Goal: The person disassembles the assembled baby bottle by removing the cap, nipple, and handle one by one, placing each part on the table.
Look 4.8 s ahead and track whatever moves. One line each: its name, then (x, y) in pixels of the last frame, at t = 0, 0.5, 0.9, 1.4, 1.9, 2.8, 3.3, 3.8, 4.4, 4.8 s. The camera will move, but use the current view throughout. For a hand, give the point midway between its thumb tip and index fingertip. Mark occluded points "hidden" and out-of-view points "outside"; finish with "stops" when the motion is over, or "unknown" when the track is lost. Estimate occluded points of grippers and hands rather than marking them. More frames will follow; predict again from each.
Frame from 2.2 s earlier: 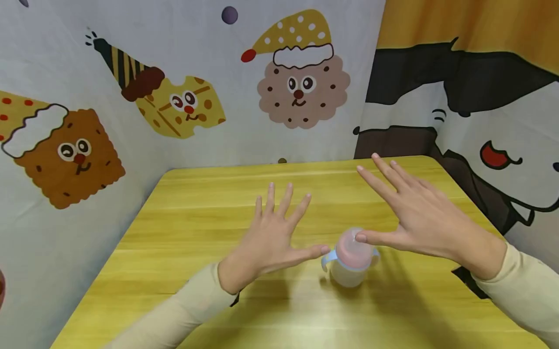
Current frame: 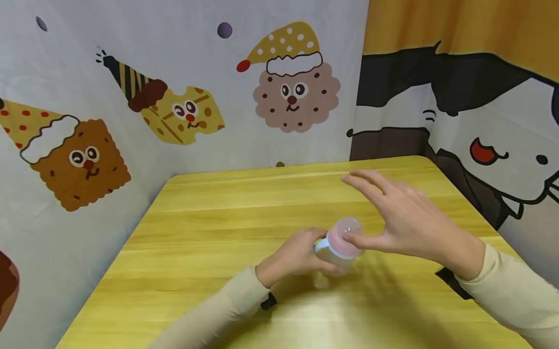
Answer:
clear baby bottle body: (333, 259) (310, 242) (301, 233) (290, 219) (288, 217) (288, 212) (291, 214) (288, 209) (283, 206) (285, 205)
clear dome bottle cap: (349, 229) (332, 219) (336, 211) (328, 200) (326, 195) (321, 188) (319, 185) (329, 166) (346, 158) (358, 156)
nipple with pink collar and straw: (344, 240) (326, 228) (326, 218) (319, 207) (316, 203) (315, 197) (314, 196) (309, 189) (303, 185) (304, 183)
light blue bottle handle ring: (327, 245) (309, 231) (306, 222) (300, 209) (298, 206) (299, 202) (299, 202) (292, 196) (287, 193) (287, 192)
left hand: (342, 258) (320, 244) (309, 233) (298, 222) (296, 219) (299, 215) (299, 216) (296, 211) (291, 206) (292, 206)
right hand: (347, 209) (335, 212) (327, 210) (328, 202) (328, 200) (330, 193) (329, 189) (338, 169) (355, 159) (367, 155)

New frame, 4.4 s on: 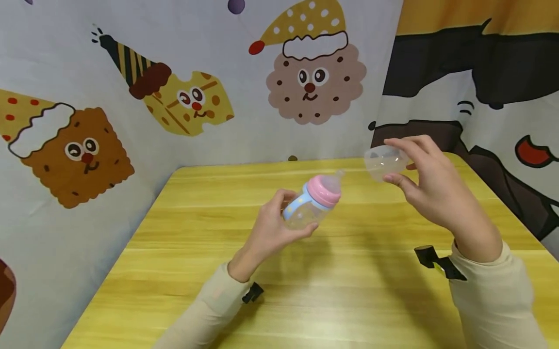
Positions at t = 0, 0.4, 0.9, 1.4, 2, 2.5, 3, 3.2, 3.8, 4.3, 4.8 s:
clear baby bottle body: (301, 211) (304, 211) (303, 210) (303, 211) (304, 210) (305, 209) (305, 209) (305, 211) (308, 213) (311, 219) (311, 223)
clear dome bottle cap: (384, 163) (399, 157) (400, 163) (400, 179) (394, 191) (394, 191) (398, 192) (405, 193) stops
nipple with pink collar and straw: (325, 189) (326, 187) (325, 184) (328, 185) (326, 184) (327, 184) (327, 185) (327, 185) (334, 190) (339, 197) (343, 203)
light blue bottle handle ring: (306, 198) (306, 197) (304, 194) (306, 196) (305, 194) (306, 194) (306, 194) (306, 194) (311, 198) (318, 204) (321, 211)
left hand: (310, 212) (311, 211) (310, 209) (312, 211) (311, 210) (312, 210) (312, 211) (311, 211) (315, 214) (318, 219) (321, 222)
right hand: (389, 161) (402, 156) (400, 161) (397, 174) (395, 179) (395, 180) (402, 170) (408, 152) (394, 139) (373, 150) (342, 195)

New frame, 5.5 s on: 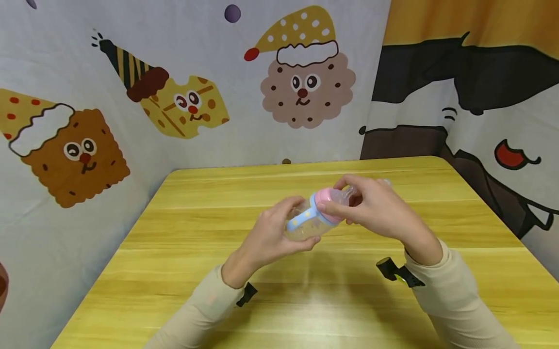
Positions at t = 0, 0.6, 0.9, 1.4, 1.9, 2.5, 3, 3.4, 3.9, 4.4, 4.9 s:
clear baby bottle body: (304, 222) (302, 226) (303, 228) (299, 225) (298, 225) (297, 229) (295, 233) (289, 216) (294, 218) (295, 223) (296, 226)
nipple with pink collar and straw: (331, 203) (328, 207) (328, 209) (325, 207) (324, 209) (323, 213) (322, 217) (318, 202) (324, 203) (327, 208) (327, 208)
light blue bottle handle ring: (311, 213) (308, 219) (308, 221) (306, 219) (305, 221) (302, 222) (301, 225) (301, 216) (308, 219) stops
left hand: (314, 223) (312, 226) (314, 228) (308, 225) (308, 226) (307, 233) (307, 234) (299, 218) (303, 220) (308, 227) (311, 232)
right hand: (327, 204) (322, 209) (323, 212) (320, 210) (321, 211) (319, 215) (319, 216) (321, 188) (316, 204) (317, 215) (320, 209)

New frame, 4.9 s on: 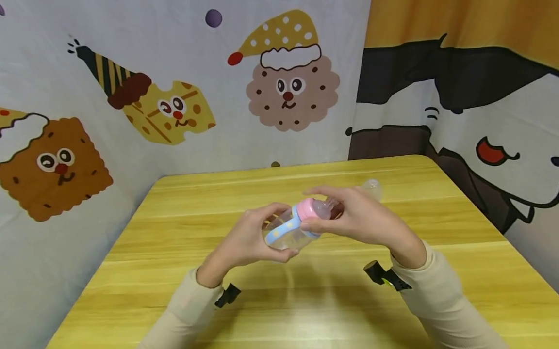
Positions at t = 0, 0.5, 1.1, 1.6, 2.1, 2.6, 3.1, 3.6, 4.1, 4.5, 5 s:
clear baby bottle body: (283, 230) (279, 222) stops
left hand: (298, 235) (291, 225) stops
right hand: (305, 212) (320, 179) (316, 202) (313, 206) (324, 173) (321, 193) (319, 196) (320, 198) (315, 192) (314, 201) (316, 204)

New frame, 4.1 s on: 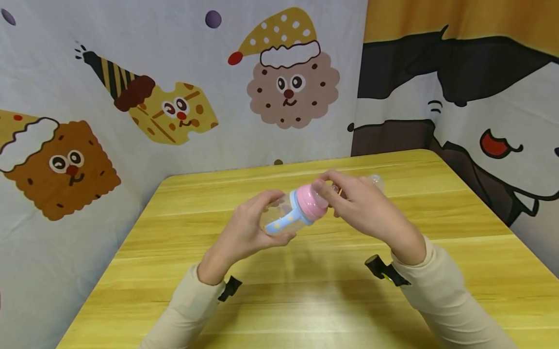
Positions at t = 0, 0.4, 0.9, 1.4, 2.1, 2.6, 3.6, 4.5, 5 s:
nipple with pink collar and straw: (313, 201) (313, 202) (315, 199) (317, 197) (328, 174) (337, 164) (343, 168) (355, 185) (355, 191)
light blue bottle handle ring: (295, 215) (295, 215) (295, 213) (294, 213) (295, 214) (295, 214) (286, 207) (282, 202) (280, 201)
left hand: (289, 217) (290, 218) (291, 218) (292, 220) (291, 220) (290, 218) (281, 210) stops
right hand: (313, 188) (312, 197) (314, 200) (317, 199) (327, 178) (337, 165) (344, 169) (356, 187) (354, 194)

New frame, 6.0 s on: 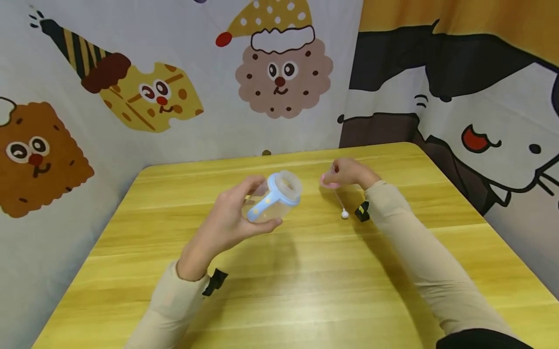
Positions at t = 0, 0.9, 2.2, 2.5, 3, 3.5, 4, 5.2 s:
light blue bottle handle ring: (274, 196) (277, 197) (267, 189) (267, 191) (263, 187) (263, 180) (268, 164) (296, 119)
right hand: (331, 178) (334, 174) (283, 195) (284, 195) (283, 198) (286, 192) (294, 184) (314, 162)

